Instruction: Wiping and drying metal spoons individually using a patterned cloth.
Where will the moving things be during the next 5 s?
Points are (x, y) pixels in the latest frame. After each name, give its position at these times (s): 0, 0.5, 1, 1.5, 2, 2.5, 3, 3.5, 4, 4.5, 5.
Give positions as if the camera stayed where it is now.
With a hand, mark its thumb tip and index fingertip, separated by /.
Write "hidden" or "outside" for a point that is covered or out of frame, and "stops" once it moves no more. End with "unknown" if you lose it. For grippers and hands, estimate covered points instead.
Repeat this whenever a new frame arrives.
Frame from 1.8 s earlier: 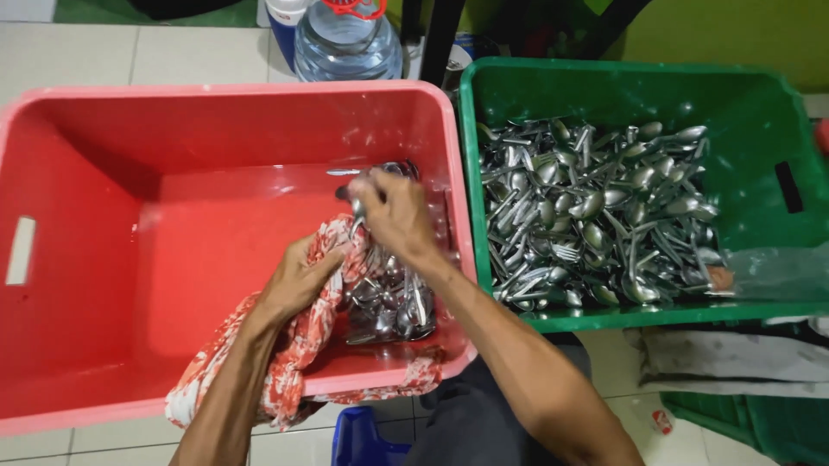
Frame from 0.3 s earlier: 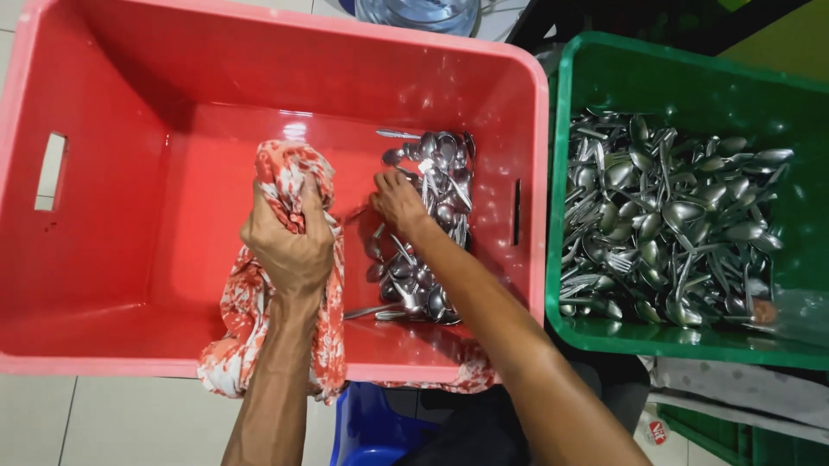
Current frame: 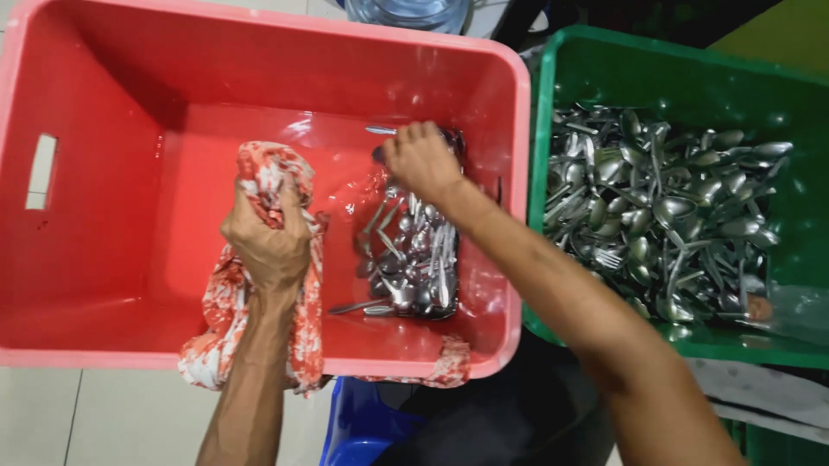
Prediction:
red and white patterned cloth: (266, 265) (282, 273) (293, 275) (303, 282) (300, 282) (302, 283) (299, 274) (313, 279) (317, 299) (321, 297) (325, 297)
small metal spoon: (386, 153) (396, 139) (365, 184) (377, 155) (349, 184) (342, 197) (335, 171) (325, 165) (343, 171) stops
left hand: (283, 175)/(273, 183) (293, 184)/(278, 200) (271, 181)/(278, 191) (319, 180)/(320, 170) (340, 182)/(330, 177) (329, 181)/(315, 177) (295, 162)/(295, 167) (337, 175)/(341, 173) (359, 192)/(362, 198) (356, 194)/(360, 197) (349, 190)/(363, 185)
right hand: (403, 162)/(401, 153) (409, 135)/(401, 137) (386, 207)/(387, 211) (405, 187)/(390, 180) (377, 193)/(362, 192) (352, 218)/(346, 221) (377, 196)/(365, 211) (354, 206)/(369, 191) (377, 189)/(371, 215) (379, 190)/(368, 200) (357, 214)/(354, 219)

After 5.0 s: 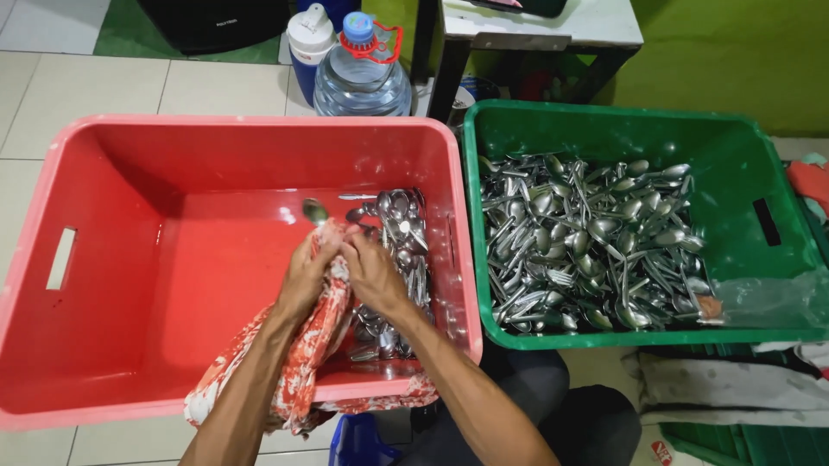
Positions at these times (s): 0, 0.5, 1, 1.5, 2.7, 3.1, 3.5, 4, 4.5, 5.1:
red and white patterned cloth: (317, 326) (313, 339) (318, 347) (318, 329) (318, 335) (326, 338) (316, 334) (300, 320) (304, 310) (301, 310)
small metal spoon: (326, 225) (349, 239) (421, 211) (364, 230) (349, 250) (382, 236) (329, 250) (448, 218) hidden hidden
left hand: (330, 235)/(341, 231) (354, 247)/(360, 253) (361, 290)/(370, 296) (340, 250)/(333, 238) (355, 248)/(357, 258) (345, 265)/(358, 269) (323, 249)/(334, 245) (280, 228)/(288, 238) (275, 232)/(282, 240) (271, 233)/(277, 243)
right hand: (338, 253)/(337, 259) (356, 234)/(353, 239) (417, 210)/(408, 216) (372, 243)/(363, 229) (359, 253)/(351, 226) (411, 203)/(404, 207) (336, 252)/(326, 235) (468, 202)/(457, 192) (392, 268)/(394, 267) (406, 273)/(414, 268)

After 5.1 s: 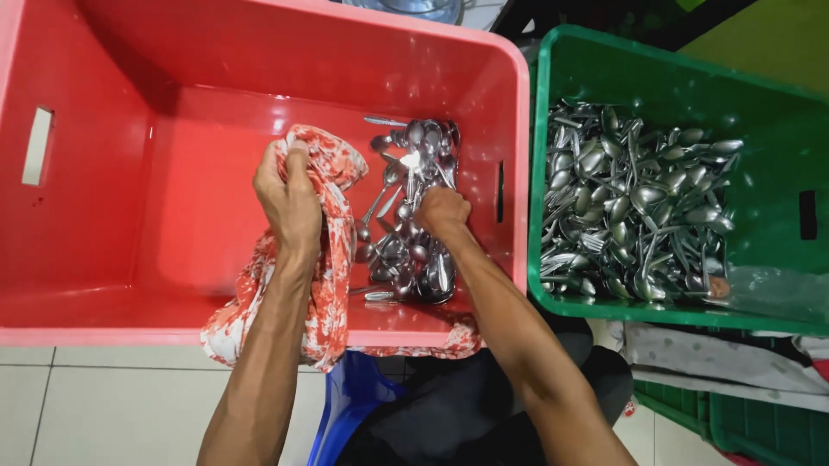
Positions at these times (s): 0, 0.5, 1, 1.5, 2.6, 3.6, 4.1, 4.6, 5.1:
red and white patterned cloth: (326, 246) (331, 250) (330, 254) (330, 253) (326, 259) (334, 243) (335, 244) (347, 259) (359, 260)
large metal spoon: hidden hidden (431, 137) (420, 180) (355, 176) (382, 173) (375, 145) (382, 153) (420, 119)
left hand: (300, 152)/(305, 166) (304, 148)/(309, 163) (306, 145)/(312, 159) (306, 147)/(310, 164) (344, 163)/(335, 163) (321, 141)/(334, 139) (323, 156)/(331, 142) (374, 156)/(379, 151) (396, 186)/(393, 187)
right hand: (422, 217)/(431, 212) (485, 142)/(485, 132) (443, 112)/(449, 107) (424, 201)/(431, 197) (374, 200)/(360, 194) (408, 210)/(394, 215) (392, 188)/(382, 205) (402, 192)/(393, 209) (438, 165)/(422, 172)

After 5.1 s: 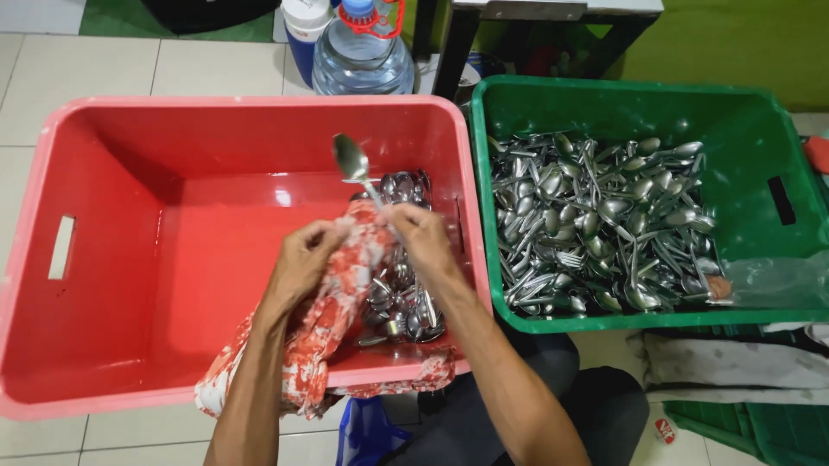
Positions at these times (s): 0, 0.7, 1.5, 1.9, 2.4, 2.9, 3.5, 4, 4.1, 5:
red and white patterned cloth: (326, 308) (322, 304) (323, 330) (320, 333) (326, 326) (328, 321) (298, 321) (309, 306) (316, 299) (331, 328)
large metal spoon: (363, 179) (336, 200) (358, 225) (357, 216) (427, 162) (386, 182) (352, 238) (369, 242) (362, 249) (374, 221)
left hand: (350, 238)/(351, 239) (330, 222)/(340, 217) (364, 238)/(369, 247) (364, 244)/(370, 254) (363, 250)/(361, 231) (355, 238)/(351, 237) (347, 238)/(335, 225) (318, 214)/(311, 212) (316, 209)/(322, 211) (369, 261)/(362, 279)
right hand: (386, 214)/(373, 222) (362, 240)/(352, 255) (374, 206)/(368, 215) (355, 224)/(354, 244) (420, 168)/(409, 182) (376, 200)/(373, 221) (366, 263)/(357, 275) (390, 265)/(377, 275) (384, 265)/(370, 275) (376, 216)/(378, 226)

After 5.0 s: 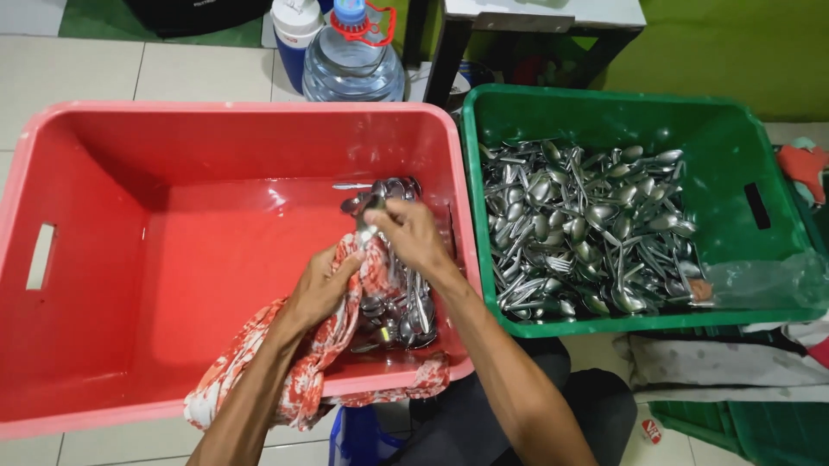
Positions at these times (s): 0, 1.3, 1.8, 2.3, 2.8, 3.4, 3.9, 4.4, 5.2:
red and white patterned cloth: (324, 334) (304, 317) (308, 306) (298, 301) (296, 296) (277, 277) (288, 269) (292, 273) (295, 296)
large metal spoon: (367, 227) (339, 292) (356, 229) (400, 216) hidden hidden hidden hidden hidden
left hand: (362, 266)/(355, 284) (296, 230)/(309, 237) (290, 222)/(303, 227) (263, 222)/(265, 242) (250, 222)/(255, 240) (233, 213)/(249, 226) (248, 219)/(262, 231) (242, 217)/(253, 250) (252, 221)/(266, 240)
right hand: (369, 222)/(370, 231) (353, 303)/(338, 295) (394, 250)/(388, 250) (427, 247)/(426, 246) (459, 225)/(445, 230) (385, 235)/(389, 230) (366, 199)/(370, 197) (382, 226)/(377, 225) (428, 175)/(429, 169)

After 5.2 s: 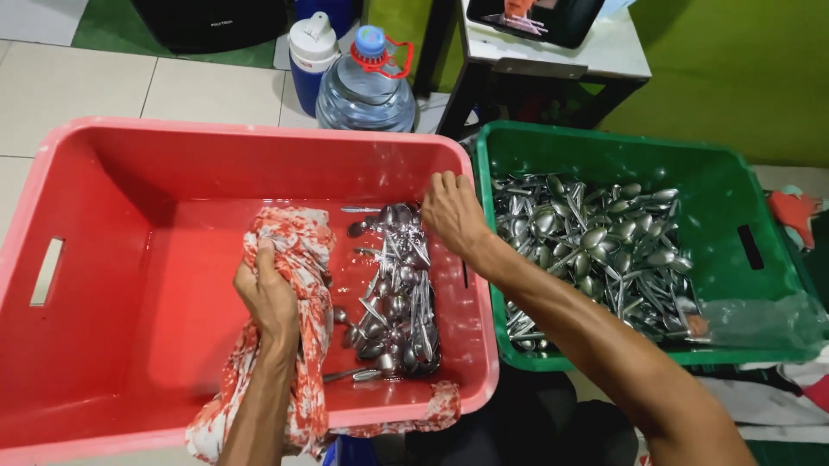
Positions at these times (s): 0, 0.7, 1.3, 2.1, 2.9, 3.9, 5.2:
red and white patterned cloth: (303, 326) (301, 328) (304, 323) (315, 341) (308, 335) (313, 329) (315, 345)
large metal spoon: hidden (434, 202) (404, 220) (364, 243) (382, 197) (334, 255) (339, 246)
left hand: (265, 247)/(278, 267) (267, 246)/(278, 265) (267, 246)/(276, 264) (331, 255)/(329, 260) (281, 238)/(290, 260) (302, 248)/(313, 240) (323, 253)/(327, 242)
right hand: (440, 208)/(441, 202) (445, 209)/(451, 211) (427, 217)/(434, 218) (368, 273)/(351, 262) (397, 236)/(387, 235) (357, 275)/(343, 283) (350, 275)/(342, 287)

